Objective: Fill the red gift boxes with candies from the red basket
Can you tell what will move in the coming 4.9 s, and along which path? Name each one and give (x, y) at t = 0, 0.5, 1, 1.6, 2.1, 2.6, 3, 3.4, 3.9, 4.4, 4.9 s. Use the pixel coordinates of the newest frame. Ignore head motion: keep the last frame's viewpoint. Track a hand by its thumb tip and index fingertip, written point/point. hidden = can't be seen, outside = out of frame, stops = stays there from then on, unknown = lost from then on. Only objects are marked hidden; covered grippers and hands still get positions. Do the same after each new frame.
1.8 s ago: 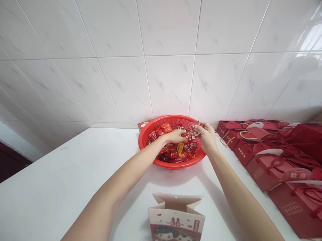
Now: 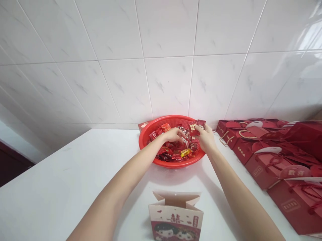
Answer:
red plastic mesh basket: (173, 141) (173, 141) (173, 141) (177, 141) (179, 144) (178, 140) (179, 138) (178, 138) (180, 134) (188, 155) (187, 156)
large red snack packet with gold lettering: (166, 127) (166, 127) (166, 127) (172, 123) (171, 118) (171, 132) (179, 185) (186, 198) stops
handful of red wrapped candies: (198, 126) (197, 126) (197, 126) (187, 139) (182, 152) (189, 148) (188, 148) (188, 151) (182, 150) (189, 159) (211, 135)
left hand: (184, 143)/(186, 139) (187, 132)/(187, 130) (181, 145)/(183, 145) (162, 140)/(171, 132) (163, 143)/(172, 137) (177, 162)/(179, 153) (177, 160)/(180, 154) (178, 156)/(181, 153) (176, 138)/(179, 139) (174, 171)/(171, 173) (197, 153)/(200, 155)
right hand: (194, 125)/(195, 124) (195, 125)/(196, 124) (194, 125)/(194, 124) (185, 139)/(183, 138) (183, 157)/(179, 159) (188, 146)/(186, 145) (187, 148)/(185, 147) (188, 151)/(184, 146) (184, 155)/(178, 149) (189, 159)/(187, 159) (208, 133)/(211, 133)

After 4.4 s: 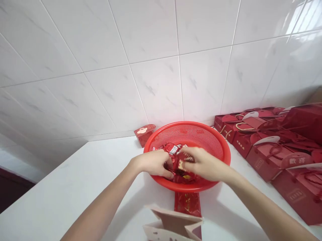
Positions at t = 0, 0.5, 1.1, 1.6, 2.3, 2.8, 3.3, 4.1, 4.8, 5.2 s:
red plastic mesh basket: (187, 156) (186, 157) (186, 157) (186, 157) (184, 156) (177, 156) (179, 155) (182, 155) stops
handful of red wrapped candies: (186, 161) (206, 133) (204, 134) (204, 134) (203, 138) (197, 138) (198, 136) stops
left hand: (173, 176)/(169, 178) (195, 154)/(198, 155) (176, 141)/(183, 140) (180, 145)/(183, 143) (188, 145)/(187, 145) (196, 163)/(198, 156) (180, 145)/(183, 143) (178, 161)/(189, 154) (188, 145)/(190, 142) (189, 143)/(190, 140)
right hand: (185, 162)/(183, 162) (203, 131)/(206, 131) (200, 132)/(202, 131) (200, 133)/(201, 132) (199, 136)/(199, 135) (194, 137)/(194, 136) (194, 136)/(194, 135) (197, 136)/(197, 135) stops

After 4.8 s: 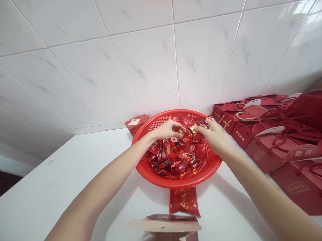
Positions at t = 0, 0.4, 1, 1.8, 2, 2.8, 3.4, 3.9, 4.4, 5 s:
red plastic mesh basket: (178, 149) (178, 149) (179, 147) (183, 141) (183, 142) (182, 142) (182, 143) (178, 146) (176, 144) (180, 143)
handful of red wrapped candies: (197, 127) (198, 126) (197, 127) (190, 133) (190, 134) (187, 143) (185, 150) (185, 153) (185, 138) (186, 135)
left hand: (184, 137)/(187, 134) (186, 136)/(187, 132) (152, 165)/(160, 165) (156, 151)/(168, 144) (159, 148)/(166, 145) (152, 143)/(154, 148) (155, 155)/(160, 149) (161, 152)/(169, 135) (168, 145)/(171, 127) (160, 142)/(165, 147)
right hand: (194, 127)/(195, 127) (194, 127)/(195, 126) (193, 127)/(192, 125) (186, 134)/(186, 132) (185, 136)/(184, 133) (184, 147)/(186, 146) (183, 154)/(181, 152) (181, 154)/(177, 152) (177, 142)/(175, 138) (175, 139)/(179, 142)

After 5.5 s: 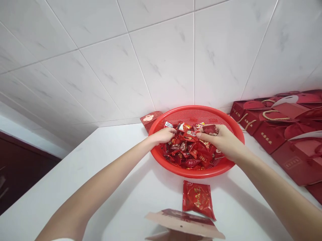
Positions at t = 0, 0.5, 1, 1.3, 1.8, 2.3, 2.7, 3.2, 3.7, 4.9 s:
small red and white wrapped candy: (191, 135) (190, 133) (191, 134) (190, 134) (191, 135) (191, 133) (192, 133) (194, 129) (195, 128) hidden
left hand: (171, 136)/(178, 135) (167, 144)/(175, 139) (174, 134)/(176, 136) (169, 152)/(176, 138) (168, 140)/(178, 130) (174, 142)/(176, 132) (179, 140)/(178, 133) (191, 140)/(187, 146) (187, 141)/(190, 140) (180, 138)/(183, 136)
right hand: (194, 134)/(197, 137) (195, 132)/(200, 137) (193, 133)/(198, 137) (195, 133)/(200, 138) (195, 133)/(198, 137) (195, 132)/(197, 135) (194, 131)/(196, 135) (197, 128)/(202, 132) stops

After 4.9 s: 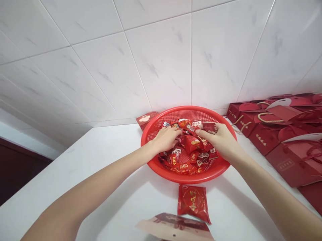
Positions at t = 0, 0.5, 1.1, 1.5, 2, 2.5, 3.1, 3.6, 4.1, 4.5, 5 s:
handful of red wrapped candies: (206, 129) (205, 130) (198, 145) (196, 145) (201, 132) (202, 131) (208, 127) (206, 130) (208, 126) (204, 129) (204, 129)
left hand: (176, 140)/(179, 138) (181, 164)/(183, 163) (183, 165)/(176, 160) (176, 157)/(175, 160) (183, 130)/(187, 131) (190, 137)/(179, 144) (182, 132)/(187, 135) (189, 135)/(182, 142) (188, 133)/(186, 142) (188, 134)/(183, 144) (189, 136)/(186, 141)
right hand: (194, 129)/(196, 133) (194, 131)/(198, 135) (191, 147)/(195, 152) (189, 149)/(192, 153) (189, 136)/(190, 138) (193, 138)/(187, 121) (199, 135)/(202, 132) (201, 139)/(191, 127) (200, 133)/(197, 127) (193, 133)/(197, 132) (194, 133)/(197, 133)

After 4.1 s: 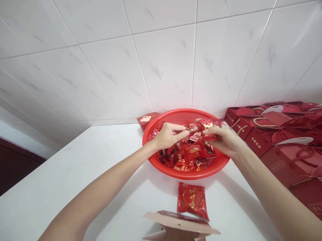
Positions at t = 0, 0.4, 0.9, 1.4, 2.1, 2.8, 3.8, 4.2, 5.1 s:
left hand: (190, 133)/(187, 142) (190, 134)/(185, 143) (191, 136)/(187, 140) (192, 136)/(192, 134) (192, 133)/(190, 138) (188, 132)/(186, 140) (180, 139)/(183, 139) (182, 139)/(188, 138) (182, 148)/(188, 140)
right hand: (202, 133)/(199, 128) (196, 132)/(199, 132) (196, 133)/(199, 133) (194, 136)/(196, 134) (194, 136)/(195, 133) (194, 134)/(195, 134) (197, 131)/(199, 131) (194, 135)/(197, 135) (195, 132)/(200, 132)

